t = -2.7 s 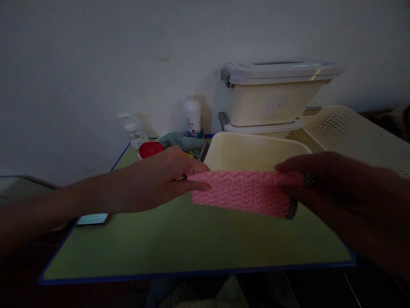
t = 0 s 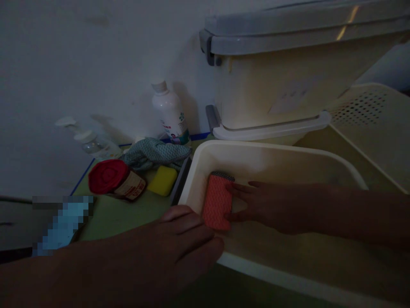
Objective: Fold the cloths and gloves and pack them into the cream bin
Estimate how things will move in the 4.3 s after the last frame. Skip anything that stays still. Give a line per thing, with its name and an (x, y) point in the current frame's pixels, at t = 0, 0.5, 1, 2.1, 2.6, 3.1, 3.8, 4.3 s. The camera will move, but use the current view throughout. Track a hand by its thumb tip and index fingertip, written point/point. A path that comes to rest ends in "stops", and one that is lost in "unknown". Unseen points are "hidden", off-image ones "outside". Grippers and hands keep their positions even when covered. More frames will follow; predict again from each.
pink sponge: (218, 201) (219, 194) (214, 192) stops
red canister with gold lettering: (118, 181) (118, 181) (118, 181) (125, 181) (148, 190) (143, 209) (139, 219) (143, 218)
gray-blue cloth: (156, 153) (156, 153) (156, 153) (156, 153) (156, 153) (156, 153) (166, 156) (158, 172)
left hand: (193, 259)/(222, 251) (194, 270)/(220, 242) (166, 296)/(169, 238) (136, 196)/(117, 172) (142, 209)/(134, 188) (136, 241)/(148, 191) (166, 169)/(165, 159) (143, 200)/(147, 186)
right hand: (254, 209)/(227, 222) (261, 208)/(232, 225) (231, 195)/(215, 193) (155, 218)/(155, 198) (163, 214)/(167, 198) (148, 229)/(152, 188) (143, 241)/(146, 191) (141, 244)/(143, 195)

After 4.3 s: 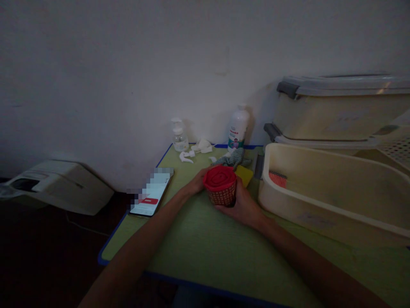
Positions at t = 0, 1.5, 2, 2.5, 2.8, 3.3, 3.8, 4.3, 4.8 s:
red canister with gold lettering: (221, 187) (220, 192) (219, 191) (215, 189) (219, 194) (214, 196) (210, 184) (217, 179) (228, 186)
left hand: (221, 176)/(221, 169) (216, 190)/(217, 178) (220, 194)/(215, 179) (219, 191)/(212, 176) (216, 189)/(219, 180) (203, 175)/(219, 179) (201, 168)/(212, 169) (201, 169)/(212, 167) (215, 183)/(223, 184)
right hand: (216, 206)/(223, 171) (215, 216)/(230, 165) (214, 215)/(230, 168) (214, 211)/(225, 174) (211, 216)/(226, 176) (208, 220)/(226, 174) (214, 204)/(224, 171) (217, 199)/(231, 175) (245, 176)/(234, 167)

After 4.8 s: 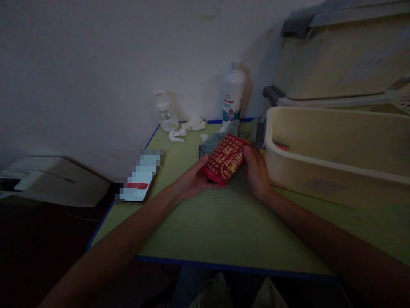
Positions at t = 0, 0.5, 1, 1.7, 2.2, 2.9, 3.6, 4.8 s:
red canister with gold lettering: (225, 159) (225, 162) (223, 169) (221, 167) (221, 167) (222, 169) (221, 165) (217, 163)
left hand: (210, 157)/(220, 158) (211, 160)/(218, 158) (221, 182)/(221, 160) (220, 186)/(219, 157) (221, 186)/(220, 156) (222, 191)/(221, 157) (231, 189)/(209, 140) (211, 156)/(201, 146)
right hand: (244, 145)/(231, 139) (240, 148)/(228, 140) (236, 152)/(225, 141) (214, 190)/(226, 139) (215, 202)/(227, 138) (214, 194)/(224, 143) (216, 189)/(227, 139) (222, 175)/(221, 142)

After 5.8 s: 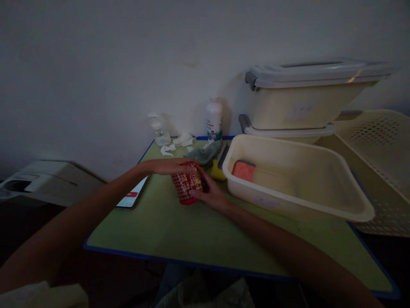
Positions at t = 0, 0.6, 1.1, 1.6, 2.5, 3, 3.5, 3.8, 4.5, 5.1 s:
red canister with gold lettering: (188, 183) (180, 174) (222, 129) (245, 148) (280, 176) (278, 173) stops
gray-blue cloth: (204, 154) (204, 154) (204, 154) (204, 154) (204, 154) (204, 154) (204, 154) (204, 154) (204, 158) (182, 149)
left hand: (196, 168)/(202, 168) (193, 152)/(197, 160) (237, 100)/(234, 115) unknown
right hand: (189, 192)/(191, 164) (193, 188)/(191, 174) (190, 195)/(189, 186) (190, 198)/(187, 192) (182, 211)/(178, 202) (183, 213)/(179, 205) (184, 212)/(182, 204) (183, 211)/(182, 206) (186, 211)/(183, 214) (186, 213)/(182, 217)

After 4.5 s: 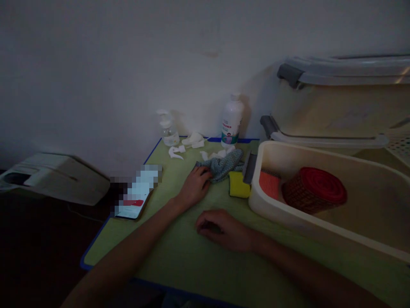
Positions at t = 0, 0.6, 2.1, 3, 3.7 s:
gray-blue cloth: (219, 165) (195, 155) (207, 180) stops
left hand: (207, 181)/(213, 178) (188, 165)/(187, 169) (219, 192)/(227, 190) (228, 170)/(236, 170) (316, 72)/(308, 73)
right hand: (200, 231)/(198, 235) (200, 233)/(196, 237) (202, 237)/(197, 243) unknown

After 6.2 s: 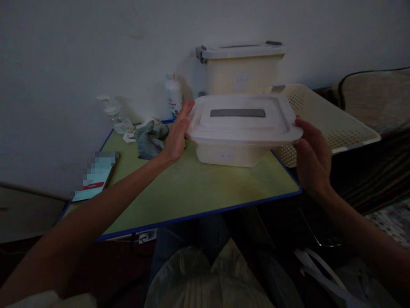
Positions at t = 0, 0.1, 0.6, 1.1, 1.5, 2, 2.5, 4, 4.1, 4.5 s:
white bin lid with gray handle: (241, 118) (239, 121) (238, 125) (235, 125) (234, 124) stops
left hand: (186, 116)/(192, 98) (186, 116)/(192, 99) (197, 127)/(199, 106) (201, 129)/(203, 120) (201, 142)/(202, 115) (200, 142)/(202, 116) (201, 143)/(203, 119) (195, 127)/(193, 120) (198, 129)/(196, 120) (196, 130)/(188, 112)

